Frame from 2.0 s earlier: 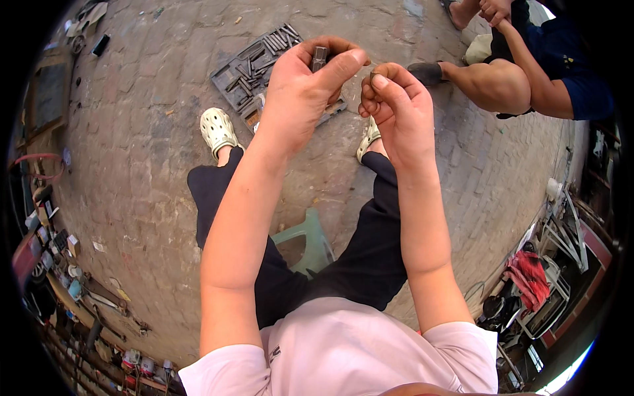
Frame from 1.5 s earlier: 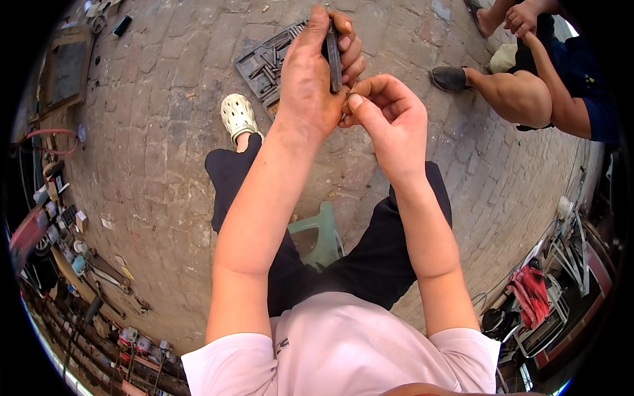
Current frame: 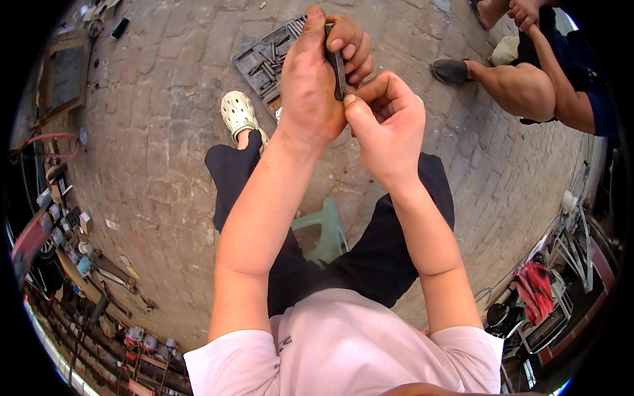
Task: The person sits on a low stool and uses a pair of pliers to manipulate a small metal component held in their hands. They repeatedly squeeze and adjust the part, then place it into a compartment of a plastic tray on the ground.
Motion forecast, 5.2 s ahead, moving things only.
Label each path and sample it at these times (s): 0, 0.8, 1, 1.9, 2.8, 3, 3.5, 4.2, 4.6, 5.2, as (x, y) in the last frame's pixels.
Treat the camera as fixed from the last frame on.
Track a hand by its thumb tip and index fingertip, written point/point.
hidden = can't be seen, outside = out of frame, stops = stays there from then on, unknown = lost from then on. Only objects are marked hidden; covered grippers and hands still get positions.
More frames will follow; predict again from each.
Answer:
dark metal hand tool: (336, 63) (332, 70) (332, 69) (345, 66) (343, 67) (338, 64) (342, 68) (343, 66) (348, 71) (348, 72)
small thin metal ring clip: (348, 94) (344, 102) (345, 101) (350, 102) (345, 103) (353, 102) (348, 103) (353, 104) (352, 106) (349, 109)
left hand: (312, 6)/(330, 52) (305, 10)/(324, 59) (306, 11)/(323, 59) (317, 3)/(341, 58) (316, 4)/(342, 56) (303, 0)/(335, 49) (315, 6)/(339, 57) (316, 8)/(348, 44) (322, 5)/(348, 52) (325, 4)/(349, 51)
right hand: (347, 102)/(356, 105) (343, 109)/(351, 108) (344, 105)/(352, 106) (349, 109)/(363, 112) (347, 111)/(359, 112) (352, 108)/(362, 111) (350, 108)/(363, 111) (352, 110)/(364, 113) (351, 112)/(363, 114) (349, 115)/(360, 115)

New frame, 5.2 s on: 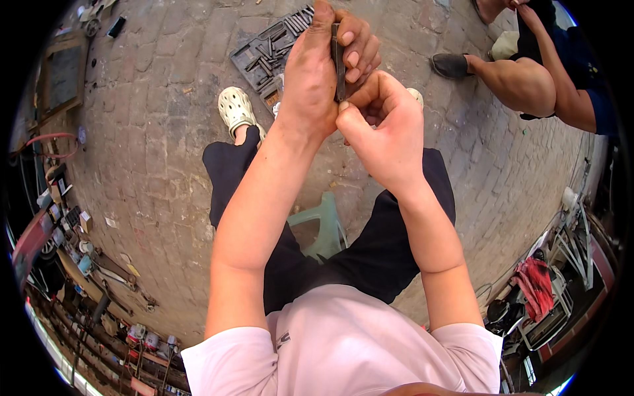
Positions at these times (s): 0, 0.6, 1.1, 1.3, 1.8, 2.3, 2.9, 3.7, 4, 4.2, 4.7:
dark metal hand tool: (339, 63) (341, 59) (338, 62) (339, 67) (335, 58) (335, 58) (337, 59) (325, 52) (334, 57) (334, 59) (343, 63)
small thin metal ring clip: (342, 102) (345, 95) (342, 98) (342, 105) (354, 96) (348, 95) (353, 92) (368, 83) (351, 95) stops
left hand: outside/(340, 43) outside/(343, 40) outside/(343, 44) (322, 2)/(343, 47) (301, 2)/(341, 33) outside/(336, 43) outside/(348, 27) outside/(345, 28) outside/(333, 49) outside/(334, 53) outside/(335, 63)
right hand: (342, 108)/(353, 108) (344, 104)/(353, 104) (343, 106)/(352, 106) (343, 110)/(352, 109) (356, 102)/(364, 105) (350, 101)/(359, 104) (355, 98)/(363, 97) (370, 83)/(367, 84) (349, 102)/(359, 101) stops

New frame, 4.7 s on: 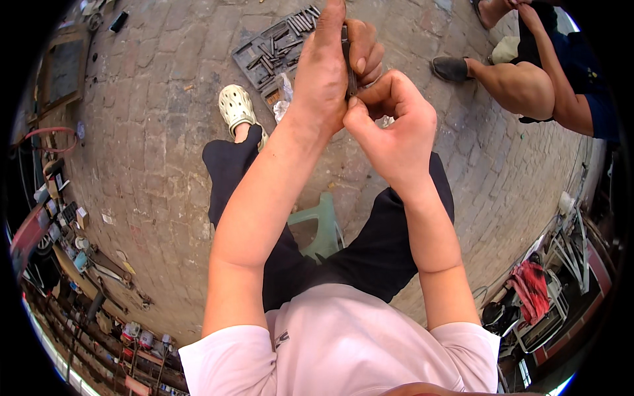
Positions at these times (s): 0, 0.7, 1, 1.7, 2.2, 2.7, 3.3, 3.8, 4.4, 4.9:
dark metal hand tool: (349, 63) (345, 69) (344, 66) (348, 77) (350, 78) (350, 78) (348, 77) (348, 76) (352, 70) (349, 76)
small thin metal ring clip: (353, 97) (350, 104) (352, 104) (343, 108) (341, 115) (341, 115) (349, 95) (347, 100) (347, 104) (342, 108)
left hand: outside/(341, 63) (322, 2)/(347, 61) (321, 3)/(352, 52) (341, 14)/(354, 62) (340, 16)/(355, 66) (343, 18)/(359, 68) (342, 16)/(364, 69) (339, 17)/(373, 63) (340, 13)/(385, 55) (347, 18)/(384, 61)

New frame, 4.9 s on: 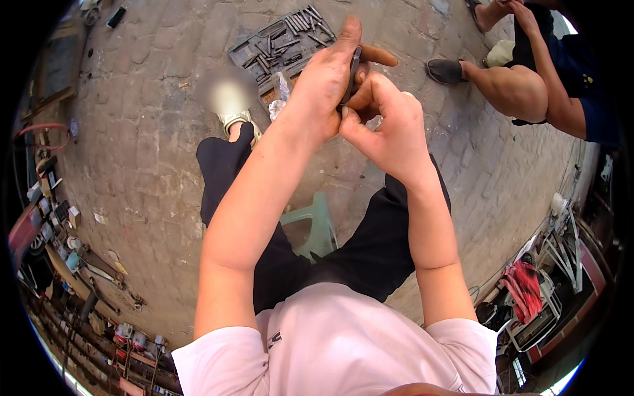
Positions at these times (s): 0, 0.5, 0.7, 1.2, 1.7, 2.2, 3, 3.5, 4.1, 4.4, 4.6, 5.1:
dark metal hand tool: (352, 75) (347, 68) (339, 60) (322, 48) (302, 49) (311, 61) (326, 53) (328, 64) (335, 67) (333, 56) stops
small thin metal ring clip: (344, 107) (379, 77) (381, 73) (344, 82) (324, 78) (316, 77) (346, 70) (334, 72) (337, 74) (356, 59) (350, 64) (343, 70)
left hand: (353, 18)/(386, 62) (328, 7)/(382, 51) outside/(365, 37) outside/(328, 30) (264, 10)/(298, 29) (266, 14)/(296, 43) (287, 15)/(324, 40) (287, 12)/(317, 39) (289, 13)/(320, 41) (300, 15)/(330, 38) (307, 8)/(333, 35) (309, 2)/(330, 31)
right hand: (352, 107)/(364, 103) (380, 82)/(380, 86) (386, 75)/(382, 78) (350, 84)/(350, 80) (331, 82)/(327, 71) (320, 81)/(324, 72) (356, 71)/(349, 67) (339, 77)/(341, 68) (344, 75)/(342, 71) (364, 63)/(360, 57) (358, 66)/(355, 56) (351, 71)/(350, 58)

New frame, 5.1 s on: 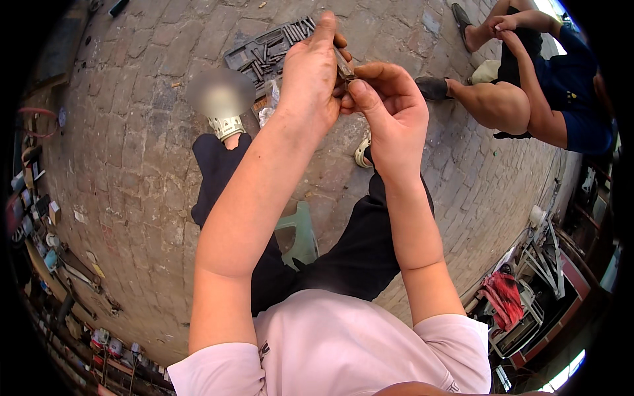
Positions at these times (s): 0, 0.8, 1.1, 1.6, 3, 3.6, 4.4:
dark metal hand tool: (342, 63) (350, 76) (350, 75) (352, 76) (334, 58) (348, 60) (354, 78)
small thin metal ring clip: (352, 80) (359, 71) (359, 74) (362, 69) (376, 64) (377, 65) (367, 70)
left hand: (325, 14)/(339, 43) (315, 21)/(336, 49) (317, 26)/(337, 50) (317, 27)/(344, 53) (327, 25)/(339, 44) (338, 15)/(347, 45) (333, 18)/(341, 44)
right hand: (359, 82)/(358, 69) (369, 75)/(359, 70) (366, 76)/(359, 73) (374, 71)/(365, 69) (386, 62)/(375, 58) (387, 62)/(377, 56) (374, 69)/(365, 68)

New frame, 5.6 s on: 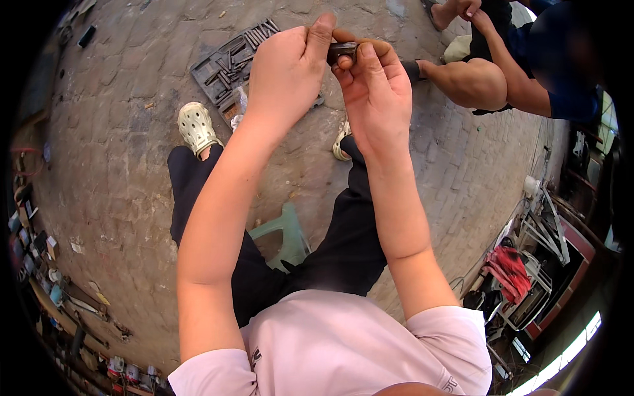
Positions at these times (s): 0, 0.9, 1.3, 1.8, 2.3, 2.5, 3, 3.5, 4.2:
dark metal hand tool: (340, 50) (351, 69) (340, 76) (360, 69) (352, 78) (356, 77) (356, 78) (359, 76) (358, 73)
small thin metal ring clip: (359, 49) (368, 61) (353, 67) (381, 64) (366, 71) (371, 68) (372, 77) (395, 62) (386, 74)
left hand: (331, 27)/(330, 40) (344, 74)/(352, 58) (337, 79)/(338, 65) (350, 72)/(359, 85) (348, 84)/(352, 68) (353, 83)/(357, 69) (353, 84)/(359, 72) (354, 83)/(352, 87) (359, 78)/(350, 87)
right hand: (369, 48)/(357, 43) (382, 57)/(366, 57) (362, 63)/(351, 62) (399, 60)/(377, 60) (373, 67)/(361, 68) (380, 66)/(366, 68) (380, 71)/(368, 71) (403, 63)/(388, 62) (397, 72)/(384, 63)

